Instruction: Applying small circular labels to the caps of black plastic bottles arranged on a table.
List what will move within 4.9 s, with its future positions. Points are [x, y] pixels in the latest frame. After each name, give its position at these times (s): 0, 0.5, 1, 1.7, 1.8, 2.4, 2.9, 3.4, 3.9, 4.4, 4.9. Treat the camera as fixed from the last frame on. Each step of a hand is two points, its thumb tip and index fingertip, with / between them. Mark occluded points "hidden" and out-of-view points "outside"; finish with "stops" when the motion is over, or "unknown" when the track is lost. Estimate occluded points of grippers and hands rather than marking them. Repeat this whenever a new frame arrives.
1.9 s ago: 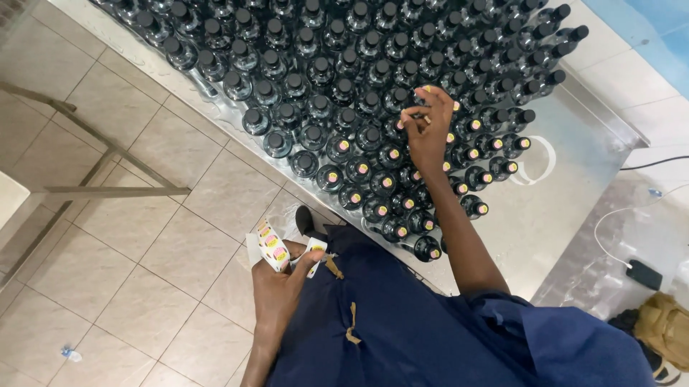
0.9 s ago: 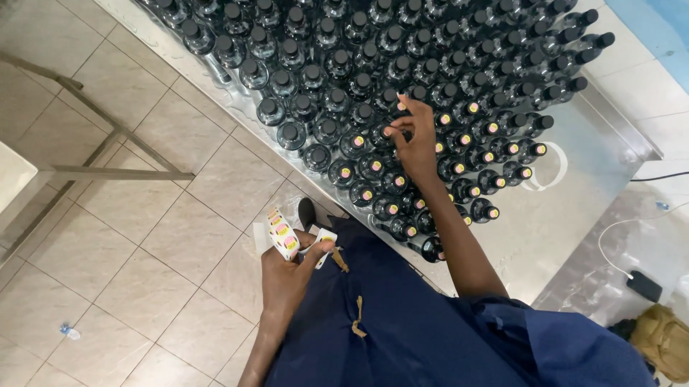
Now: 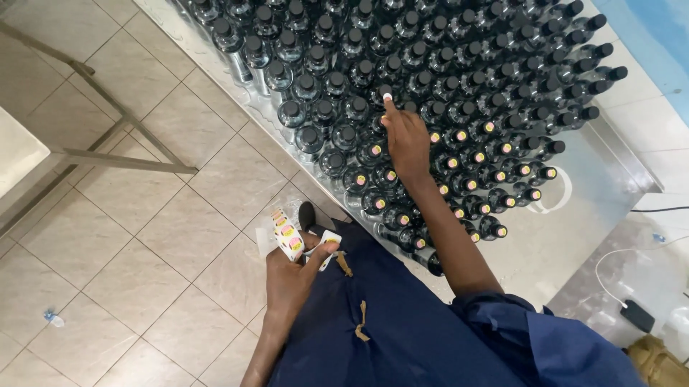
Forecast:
strip of round pink and yellow labels: [290, 236] [288, 237] [280, 239] [276, 236] [275, 237] [300, 227] [339, 232] [355, 224] [361, 226] [359, 230] [354, 231]
left hand: [336, 243]/[325, 251] [334, 243]/[322, 250] [327, 242]/[315, 252] [323, 240]/[313, 247] [321, 240]/[311, 248] [351, 239]/[336, 243] [382, 239]/[380, 229] [398, 236]/[387, 233] [407, 241]/[393, 226] [404, 239]/[396, 232] [408, 252]/[389, 249]
right hand: [384, 119]/[385, 99] [389, 108]/[389, 97] [351, 130]/[351, 130] [342, 128]/[345, 127] [347, 124]/[347, 126] [354, 243]/[348, 220] [391, 236]/[388, 220] [411, 231]/[409, 223] [416, 239]/[420, 214] [413, 235]/[420, 213] [405, 246]/[420, 203]

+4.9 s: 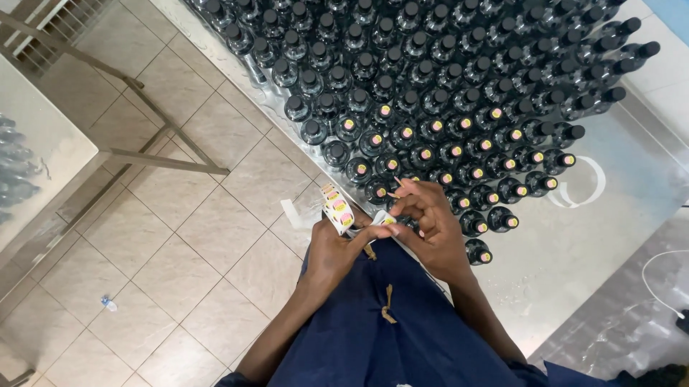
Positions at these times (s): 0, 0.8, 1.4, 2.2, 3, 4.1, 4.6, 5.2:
strip of round pink and yellow labels: [339, 211] [329, 215] [320, 213] [259, 213] [252, 198] [250, 199] [237, 206] [235, 200]
left hand: [391, 231]/[375, 229] [377, 231]/[364, 227] [368, 225]/[361, 214] [307, 216]/[293, 222] [296, 200]/[284, 206] [291, 205]/[282, 210] [279, 209]/[271, 213] [276, 203]/[268, 208]
right hand: [390, 226]/[404, 183] [388, 226]/[409, 180] [368, 219]/[387, 176] [336, 141]/[343, 115] [330, 144]/[329, 122] [336, 128]/[347, 105] [306, 117]/[307, 94] [299, 121]/[299, 101]

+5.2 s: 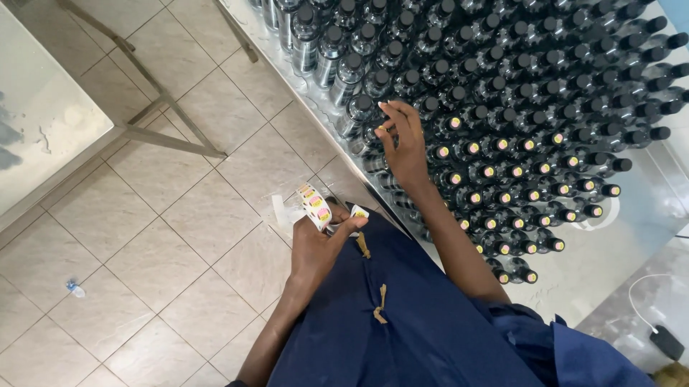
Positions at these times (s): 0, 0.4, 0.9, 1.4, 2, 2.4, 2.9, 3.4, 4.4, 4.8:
strip of round pink and yellow labels: [317, 207] [315, 208] [312, 212] [313, 210] [311, 211] [311, 209] [312, 208] [318, 206] [488, 240] [510, 242]
left hand: [365, 216]/[350, 218] [365, 218]/[347, 220] [362, 221]/[345, 222] [363, 219]/[345, 223] [362, 218]/[346, 221] [361, 215]/[345, 219] [360, 215]/[346, 219] [372, 217]/[354, 219] [526, 260]/[508, 251] [544, 271]/[525, 252]
right hand: [379, 126]/[382, 105] [387, 117]/[397, 92] [401, 101]/[414, 79] [399, 99]/[410, 76] [370, 98]/[371, 95] [367, 101]/[365, 95] [365, 94]/[367, 98] [384, 187]/[374, 176] [551, 268]/[555, 259] [564, 273]/[575, 255]

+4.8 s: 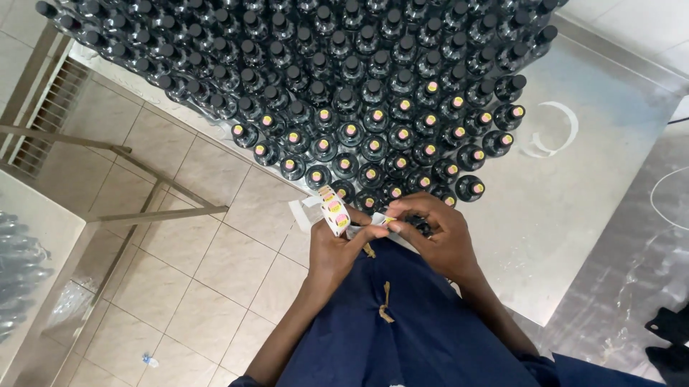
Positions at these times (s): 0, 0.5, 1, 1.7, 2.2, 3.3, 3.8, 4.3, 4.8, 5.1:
strip of round pink and yellow labels: [336, 213] [333, 211] [331, 214] [326, 212] [333, 213] [276, 268] [278, 248] [270, 232] [275, 223] [276, 224]
left hand: [385, 228]/[370, 215] [381, 223]/[365, 218] [382, 235]/[364, 223] [380, 230]/[363, 227] [383, 229]/[377, 216] [318, 253]/[312, 262] [320, 239]/[318, 258] [313, 223]/[311, 240] [316, 213]/[311, 227] [318, 215]/[310, 223]
right hand: [393, 225]/[394, 204] [395, 223]/[395, 197] [386, 226]/[399, 176] [389, 229]/[407, 179] [388, 220]/[409, 174] [525, 72]/[559, 45] [530, 66]/[537, 42] [532, 58]/[561, 38] [496, 72]/[513, 48] [497, 72]/[509, 46]

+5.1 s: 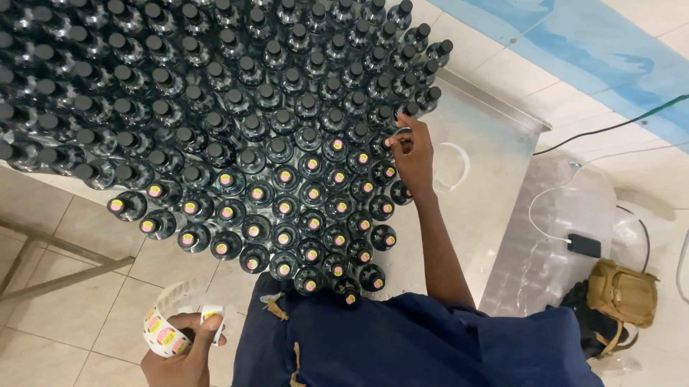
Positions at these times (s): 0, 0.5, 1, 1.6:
strip of round pink and yellow labels: [165, 334] [165, 341] [166, 347] [158, 353]
left hand: [218, 311]/[210, 322] [218, 318]/[211, 329] [216, 321]/[211, 332] [210, 325]/[206, 338]
right hand: [393, 137]/[400, 115] [390, 137]/[405, 109] [369, 128]/[379, 106] [361, 130]/[360, 109]

